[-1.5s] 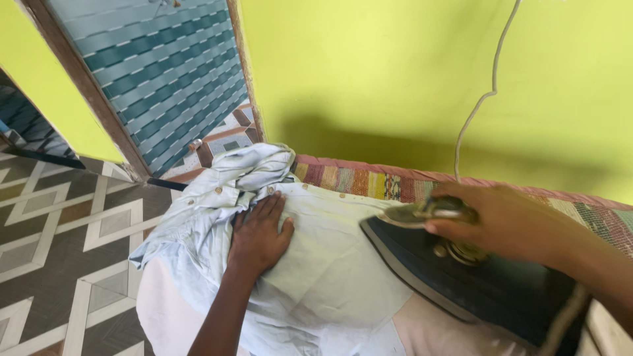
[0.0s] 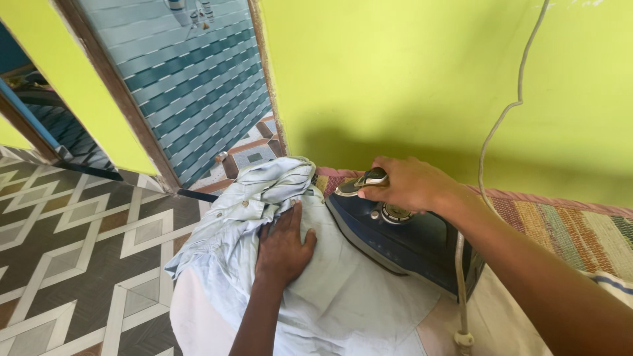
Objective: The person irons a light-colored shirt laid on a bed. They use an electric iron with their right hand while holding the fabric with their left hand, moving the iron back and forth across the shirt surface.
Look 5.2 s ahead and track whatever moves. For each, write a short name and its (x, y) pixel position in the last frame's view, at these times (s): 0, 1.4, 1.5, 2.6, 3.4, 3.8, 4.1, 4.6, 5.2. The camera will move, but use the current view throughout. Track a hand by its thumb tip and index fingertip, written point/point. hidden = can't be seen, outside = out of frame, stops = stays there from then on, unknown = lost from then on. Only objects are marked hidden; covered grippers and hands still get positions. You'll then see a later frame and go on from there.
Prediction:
dark blue electric iron: (405, 229) (374, 243) (378, 248) (358, 254) (410, 300) (339, 277) (349, 283) (420, 303) (337, 273)
light blue button-up shirt: (309, 269) (296, 275) (296, 278) (290, 279) (286, 279) (281, 288) (278, 294) (279, 279) (278, 285)
left hand: (312, 232)/(295, 202) (292, 231)/(291, 203) (292, 231)/(291, 204) (273, 215)/(281, 198) (251, 248)/(262, 229) (245, 244)/(257, 219) (245, 243)/(255, 220) (247, 244)/(257, 221) (239, 242)/(252, 220)
right hand: (361, 195)/(375, 172) (333, 210)/(342, 180) (336, 214)/(346, 186) (312, 223)/(321, 191) (362, 270)/(363, 237) (288, 254)/(301, 227) (301, 257)/(313, 227) (373, 272)/(377, 240) (289, 250)/(302, 222)

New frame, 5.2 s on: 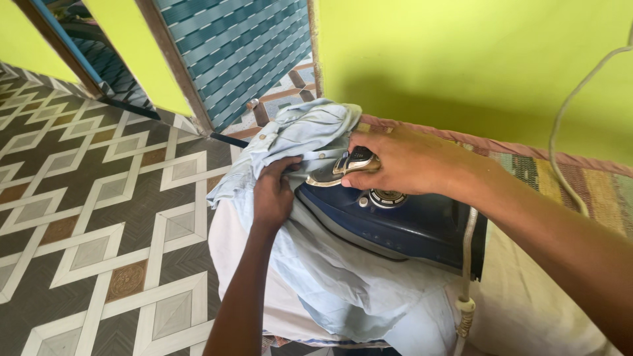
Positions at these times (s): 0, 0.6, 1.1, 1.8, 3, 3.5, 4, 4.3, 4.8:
dark blue electric iron: (394, 214) (501, 245) (399, 211) (517, 232) (499, 221) (424, 180) (517, 209) (522, 206) (439, 181)
light blue button-up shirt: (320, 225) (321, 216) (324, 227) (327, 216) (325, 220) (323, 217) (331, 223) (329, 215) (326, 220)
left hand: (283, 180)/(297, 159) (285, 180)/(298, 158) (283, 183)/(298, 164) (283, 187)/(308, 177) (288, 186)/(310, 180) (287, 186)/(309, 180) (310, 167)/(309, 171) (316, 171)/(315, 165) (310, 174)/(312, 160)
right hand: (345, 186)/(357, 160) (458, 208)/(457, 185) (354, 183)/(363, 149) (467, 197)/(471, 156) (452, 181)/(466, 147) (385, 155)/(395, 131) (480, 187)/(475, 154) (482, 184)/(479, 155) (393, 159)/(405, 137)

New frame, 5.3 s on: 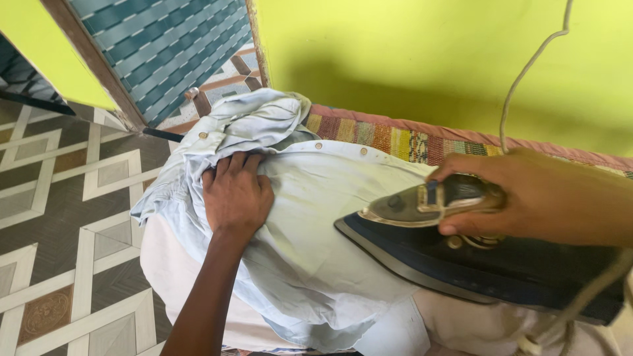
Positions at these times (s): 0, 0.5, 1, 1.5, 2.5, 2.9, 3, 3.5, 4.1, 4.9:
dark blue electric iron: (481, 253) (378, 201) (419, 232) (403, 222) (438, 247) (377, 205) (386, 205) (516, 206) (434, 186) (402, 193)
left hand: (260, 178)/(257, 158) (255, 178)/(255, 159) (248, 178)/(258, 159) (249, 178)/(259, 160) (247, 172)/(256, 157) (243, 175)/(255, 156) (243, 177)/(254, 157) (251, 176)/(260, 157) (247, 178)/(255, 158) (245, 180)/(252, 160)
right hand: (437, 230)/(433, 190) (332, 178)/(340, 146) (371, 209)/(375, 169) (356, 196)/(364, 162) (394, 221)/(395, 179) (323, 185)/(338, 149) (339, 184)/(354, 156) (481, 184)/(475, 149) (384, 147)/(408, 132) (342, 137)/(367, 124)

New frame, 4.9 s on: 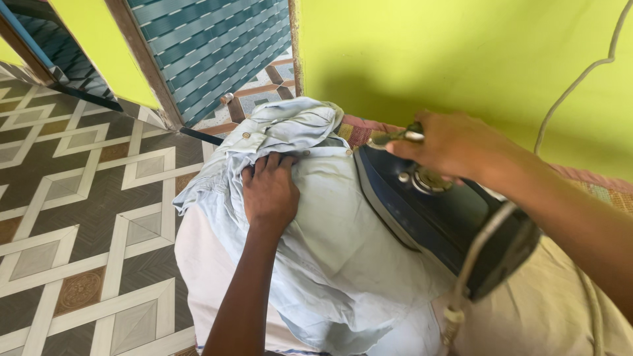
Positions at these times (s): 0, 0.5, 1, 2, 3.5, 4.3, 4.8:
dark blue electric iron: (441, 208) (461, 249) (422, 211) (420, 222) (387, 202) (456, 223) (372, 200)
left hand: (284, 179)/(291, 161) (284, 177)/(293, 158) (285, 179)/(293, 159) (280, 177)/(289, 159) (278, 182)/(288, 163) (271, 178)/(278, 158) (258, 164)/(275, 154)
right hand: (388, 147)/(411, 138) (402, 184)/(434, 172) (371, 140)/(420, 174) (367, 161)/(403, 155) (336, 162)/(358, 129) (415, 195)/(415, 162) (322, 177)/(332, 137)

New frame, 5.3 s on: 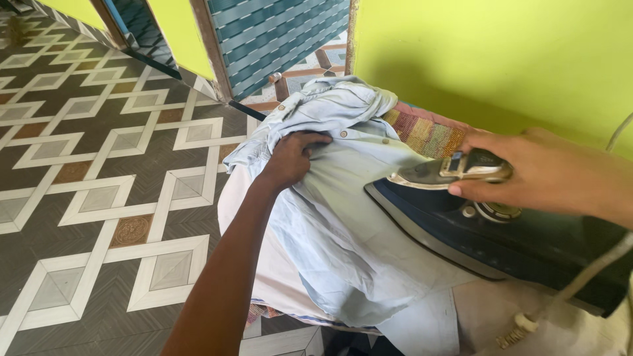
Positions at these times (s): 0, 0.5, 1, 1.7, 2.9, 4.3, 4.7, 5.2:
dark blue electric iron: (498, 229) (416, 197) (506, 212) (443, 210) (474, 219) (583, 284) (557, 219) (578, 274)
light blue button-up shirt: (338, 203) (338, 211) (338, 204) (334, 209) (328, 202) (359, 208) stops
left hand: (305, 154)/(327, 140) (305, 150)/(327, 138) (312, 148)/(328, 137) (303, 156)/(321, 141) (315, 148)/(309, 139) (414, 193)/(417, 163) (413, 192)/(415, 163) (405, 188)/(414, 161)
right hand: (452, 192)/(463, 156) (369, 166)/(385, 128) (467, 182)/(476, 158) (391, 179)/(410, 156) (419, 191)/(431, 165) (525, 235)/(539, 194) (514, 177)/(531, 146) (525, 220)/(539, 184)

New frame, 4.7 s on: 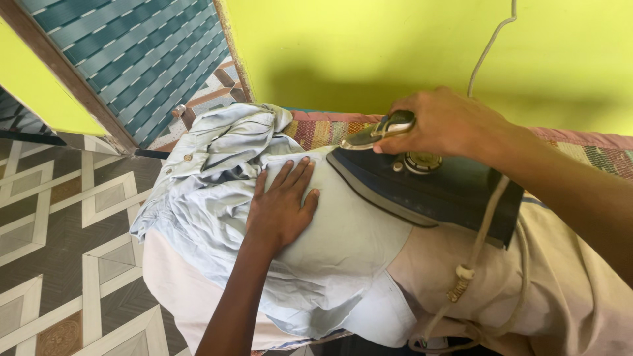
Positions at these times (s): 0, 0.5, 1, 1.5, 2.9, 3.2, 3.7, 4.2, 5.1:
dark blue electric iron: (427, 180) (448, 227) (429, 178) (454, 217) (418, 180) (451, 214) (447, 209) (441, 189) (370, 202)
light blue button-up shirt: (271, 223) (269, 225) (272, 223) (271, 225) (272, 228) (272, 227) (273, 225) (274, 226) (255, 231)
right hand: (382, 155)/(391, 121) (393, 195)/(402, 155) (379, 136)/(397, 110) (395, 175)/(410, 149) (361, 133)/(385, 111) (395, 167)/(418, 140) (390, 154)/(418, 132) (386, 143)/(411, 116) (346, 179)/(351, 149)

